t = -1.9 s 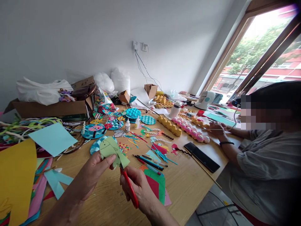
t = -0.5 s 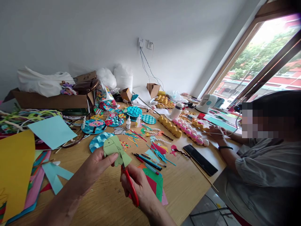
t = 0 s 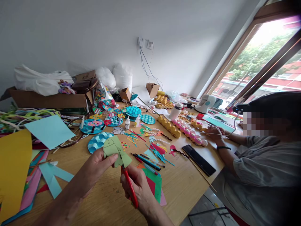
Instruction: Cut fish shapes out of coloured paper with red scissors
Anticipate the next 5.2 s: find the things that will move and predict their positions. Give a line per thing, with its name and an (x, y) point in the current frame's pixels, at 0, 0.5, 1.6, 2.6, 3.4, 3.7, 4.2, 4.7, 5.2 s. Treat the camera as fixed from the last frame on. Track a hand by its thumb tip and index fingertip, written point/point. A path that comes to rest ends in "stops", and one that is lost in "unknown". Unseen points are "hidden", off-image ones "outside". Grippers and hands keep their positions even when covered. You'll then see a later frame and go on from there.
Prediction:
light green paper fish: (115, 150) (115, 150) (114, 151) (115, 152) (117, 158) (120, 160) stops
left hand: (119, 153)/(121, 160) (119, 153)/(120, 160) (118, 152)/(116, 158) (119, 152)/(117, 160) (117, 152)/(113, 154) (120, 154)/(118, 156) (120, 153)/(115, 163) (123, 156)/(116, 165) (124, 156)/(117, 165)
right hand: (118, 175)/(125, 183) (117, 174)/(127, 183) (119, 176)/(126, 184) (121, 175)/(125, 183) (123, 173)/(122, 185) (122, 171)/(119, 184) (120, 171)/(118, 181) (121, 172)/(116, 183) (121, 171)/(119, 184)

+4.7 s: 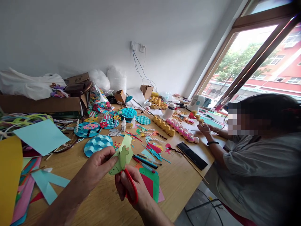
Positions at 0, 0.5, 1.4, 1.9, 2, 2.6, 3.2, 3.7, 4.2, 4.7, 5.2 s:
red scissors: (129, 180) (129, 180) (131, 184) (130, 186) (130, 186) (125, 190) (146, 169) (134, 160) (136, 155) (135, 157) (138, 155)
light green paper fish: (120, 159) (120, 160) (119, 166) (117, 168) (117, 169) (107, 172) (122, 166) (118, 171) (123, 162) (124, 164) (123, 161)
curved light green paper offcut: hidden hidden hidden hidden hidden (114, 204) (114, 204) (114, 204) (114, 200) outside outside
right hand: (121, 171)/(116, 183) (121, 170)/(118, 184) (120, 173)/(121, 186) (117, 177)/(124, 190) (116, 178)/(124, 191) (115, 184)/(118, 197) (143, 170)/(138, 172) (126, 170)/(128, 162) (130, 161)/(131, 157) (129, 163)/(130, 159) (130, 161)/(131, 156)

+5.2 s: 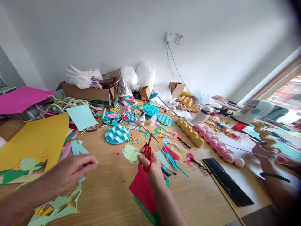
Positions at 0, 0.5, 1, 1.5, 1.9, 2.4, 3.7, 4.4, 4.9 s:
red scissors: (148, 153) (148, 145) (134, 129) (132, 128) (130, 129) (126, 154) (124, 155) stops
light green paper fish: (132, 154) (126, 144) (118, 132) (114, 130) (110, 130) (105, 128) (107, 129) (108, 131) (108, 132)
left hand: (96, 167)/(92, 173) (129, 144)/(127, 145) (121, 132)/(123, 132) (119, 129)/(121, 132) (118, 130)/(120, 131) (111, 126)/(112, 134) (113, 128)/(111, 135) (113, 129)/(113, 137) (113, 127)/(113, 134)
right hand: (138, 156)/(141, 153) (135, 147)/(140, 145) (119, 130)/(128, 129) (119, 129)/(126, 127) (117, 129)/(124, 129) (120, 151)/(125, 162) (115, 149)/(121, 162) (118, 152)/(125, 164) (119, 153)/(126, 165)

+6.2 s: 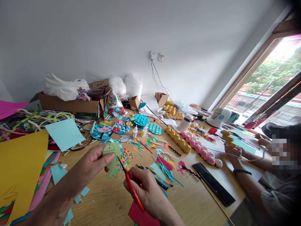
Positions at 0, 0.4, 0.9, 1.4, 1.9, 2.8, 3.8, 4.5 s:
light green paper fish: (112, 158) (112, 159) (113, 161) (115, 162) (116, 162) (120, 164) (121, 165) (122, 166)
left hand: (117, 154)/(117, 161) (118, 155)/(118, 160) (120, 157)/(120, 162) (120, 156)/(118, 162) (119, 156)/(122, 161) (127, 157)/(124, 162) (127, 157)/(123, 165) (128, 157)/(126, 164)

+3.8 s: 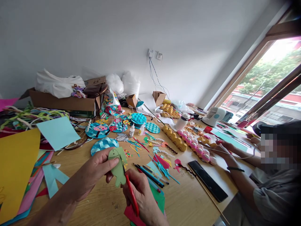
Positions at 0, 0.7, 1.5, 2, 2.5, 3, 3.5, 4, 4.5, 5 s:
light green paper fish: (117, 164) (118, 165) (118, 168) (119, 170) (119, 170) (120, 170) (120, 171) (120, 172) (119, 175) (117, 178)
left hand: (123, 156)/(119, 165) (124, 156)/(121, 163) (125, 160)/(121, 167) (124, 160)/(120, 169) (125, 160)/(120, 167) (124, 161)/(119, 167) (126, 161)/(120, 168) (126, 160)/(120, 170) (126, 162)/(120, 171) (124, 163)/(118, 172)
right hand: (119, 177)/(124, 192) (120, 176)/(124, 191) (119, 179)/(126, 193) (122, 177)/(124, 194) (120, 179)/(123, 193) (122, 176)/(125, 193) (123, 177)/(125, 195) (122, 176)/(123, 194) (122, 179)/(125, 195) (122, 181)/(128, 197)

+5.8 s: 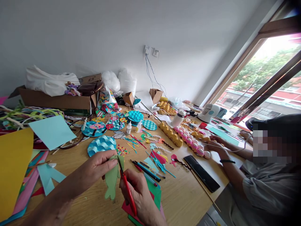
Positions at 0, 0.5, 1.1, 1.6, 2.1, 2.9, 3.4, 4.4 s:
red scissors: (126, 185) (126, 186) (126, 188) (126, 190) (127, 189) (128, 191) (129, 192) (130, 194)
light green paper fish: (111, 177) (109, 179) (106, 184) (103, 187) (103, 184) (101, 184) (100, 186) (99, 188)
left hand: (120, 160)/(113, 170) (117, 162)/(111, 172) (117, 166)/(118, 168) (117, 169)/(111, 176) (119, 165)/(110, 172) (118, 163)/(108, 173) (118, 166)/(108, 175) (117, 170)/(107, 176)
right hand: (118, 178)/(125, 192) (117, 182)/(125, 194) (117, 184)/(125, 198) (117, 184)/(124, 199) (117, 183)/(125, 198) (120, 184)/(126, 200) (120, 184)/(125, 199) (119, 188)/(128, 201)

